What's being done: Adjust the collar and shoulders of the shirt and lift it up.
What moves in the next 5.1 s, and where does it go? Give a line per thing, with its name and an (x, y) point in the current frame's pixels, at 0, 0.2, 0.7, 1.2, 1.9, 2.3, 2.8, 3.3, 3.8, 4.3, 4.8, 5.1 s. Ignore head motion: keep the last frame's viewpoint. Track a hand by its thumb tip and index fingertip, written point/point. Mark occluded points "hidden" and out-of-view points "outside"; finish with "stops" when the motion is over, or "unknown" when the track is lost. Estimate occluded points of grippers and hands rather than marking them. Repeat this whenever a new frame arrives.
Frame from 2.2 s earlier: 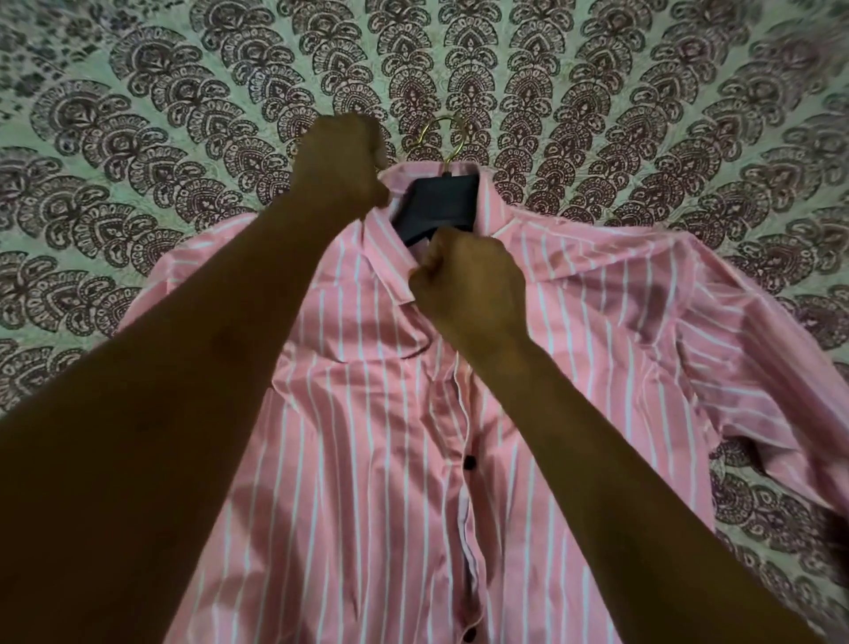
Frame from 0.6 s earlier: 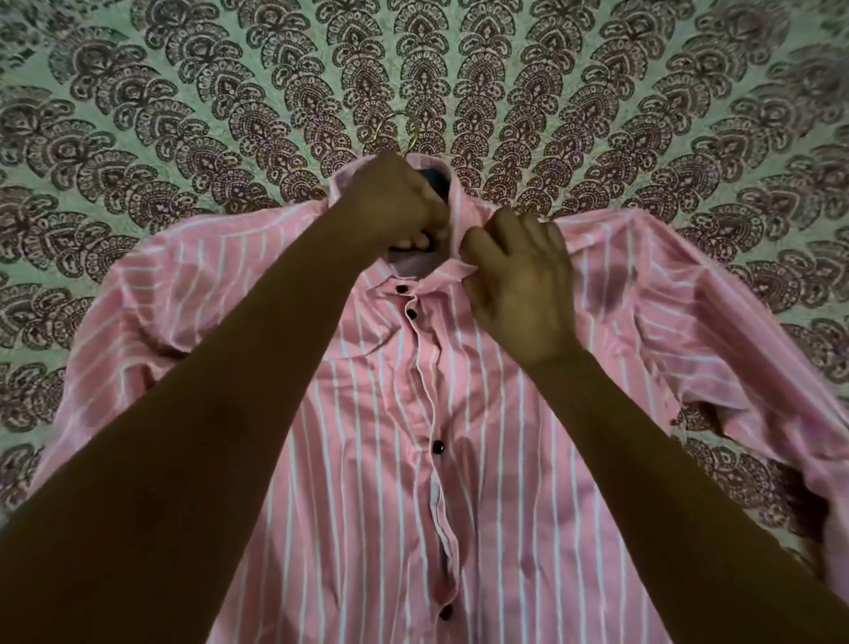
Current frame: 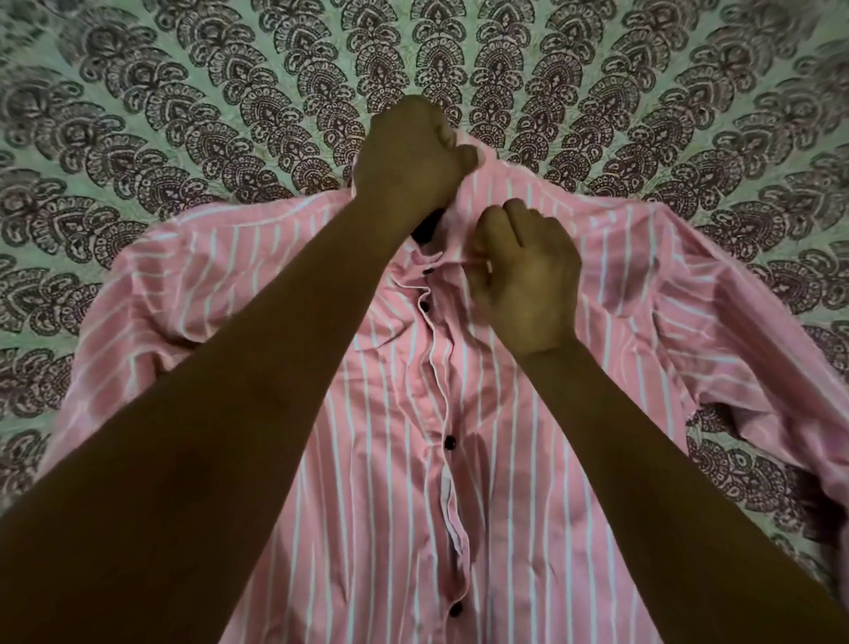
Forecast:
black hanger with metal hook: (427, 226) (427, 226) (427, 226) (423, 187) hidden hidden hidden hidden hidden hidden hidden hidden
left hand: (482, 154)/(454, 165) (448, 158)/(448, 169) (367, 210)/(364, 197) (352, 250)/(335, 231) unknown
right hand: (469, 247)/(491, 233) (436, 292)/(455, 286) (494, 182)/(473, 168) (506, 243)/(523, 237) unknown

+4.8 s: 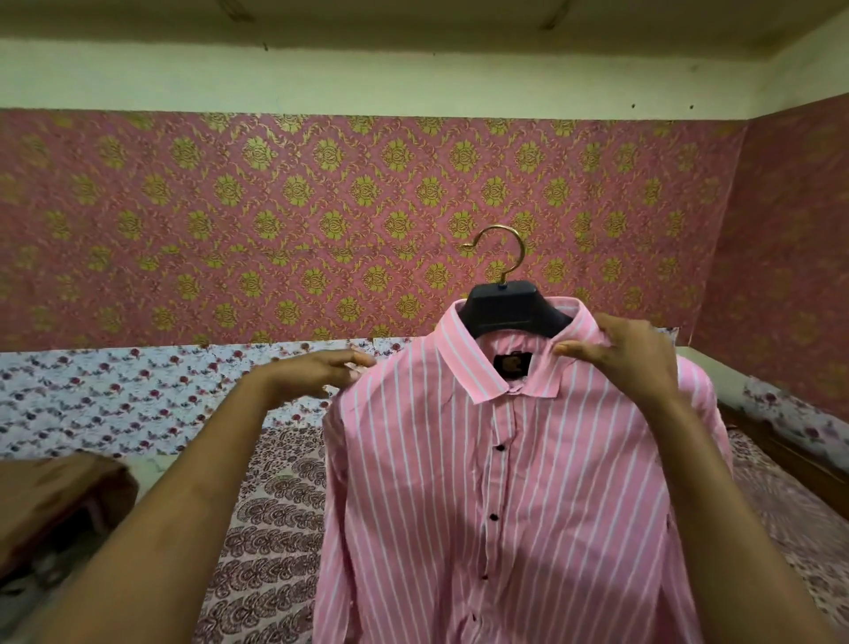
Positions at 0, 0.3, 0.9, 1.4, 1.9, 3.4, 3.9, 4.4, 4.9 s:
pink striped shirt: (501, 498) (507, 503) (523, 499) (527, 497) (523, 497) (465, 472) (436, 482) (452, 493) (454, 488)
black hanger with metal hook: (507, 305) (511, 313) (539, 309) (545, 304) (544, 309) (416, 283) (420, 293) (444, 303) (436, 293)
left hand: (361, 376)/(379, 369) (366, 396)/(369, 400) (364, 397)/(357, 381) (376, 413)/(370, 412) (344, 398)/(342, 405) (382, 337)/(384, 320) (375, 340)/(380, 332) (393, 351)/(401, 343) (389, 349)/(401, 337)
right hand: (546, 349)/(600, 345) (554, 352)/(593, 343) (570, 352)/(610, 350) (577, 348)/(620, 362) (580, 350)/(612, 355) (621, 303)/(614, 311) (611, 392)/(608, 397) (572, 345)/(570, 325) (558, 334)/(561, 327)

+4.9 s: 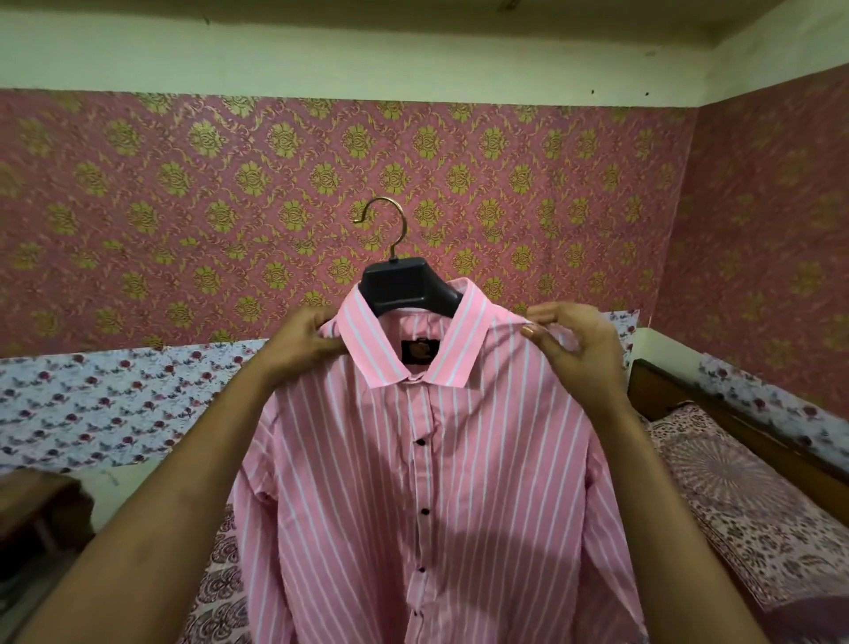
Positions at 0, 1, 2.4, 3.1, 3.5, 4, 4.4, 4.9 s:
pink striped shirt: (424, 485) (438, 494) (479, 501) (456, 490) (445, 505) (446, 494) (467, 488) (498, 482)
black hanger with metal hook: (399, 283) (423, 309) (493, 316) (478, 311) (474, 332) (444, 299) (471, 305) (507, 289)
left hand: (352, 344)/(364, 331) (373, 358)/(393, 337) (299, 412)/(310, 406) (434, 348)/(440, 321) (424, 359)/(429, 337) (406, 334)/(401, 322) (426, 339)/(424, 332) (465, 324)/(464, 315)
right hand: (524, 321)/(528, 314) (447, 333)/(460, 284) (504, 335)/(521, 313) (531, 368)/(536, 357) (558, 391)/(551, 384) (610, 400)/(608, 392) (597, 357)/(594, 327) (541, 320)/(584, 333)

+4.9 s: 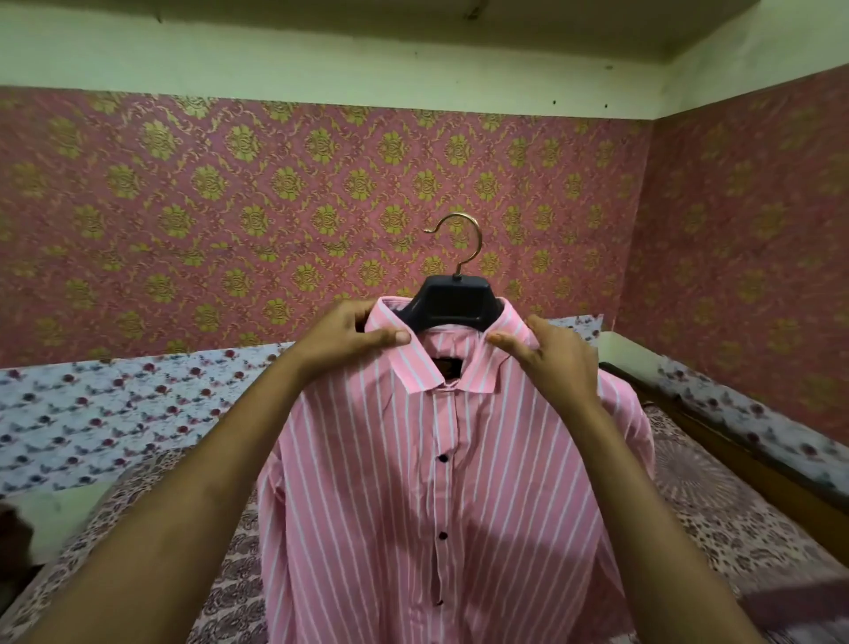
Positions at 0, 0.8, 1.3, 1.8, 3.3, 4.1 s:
pink striped shirt: (443, 502) outside hidden hidden hidden hidden
black hanger with metal hook: (454, 300) outside hidden hidden hidden hidden
left hand: (410, 337)/(410, 328) outside/(778, 436) unknown
right hand: (487, 332)/(532, 344) outside unknown

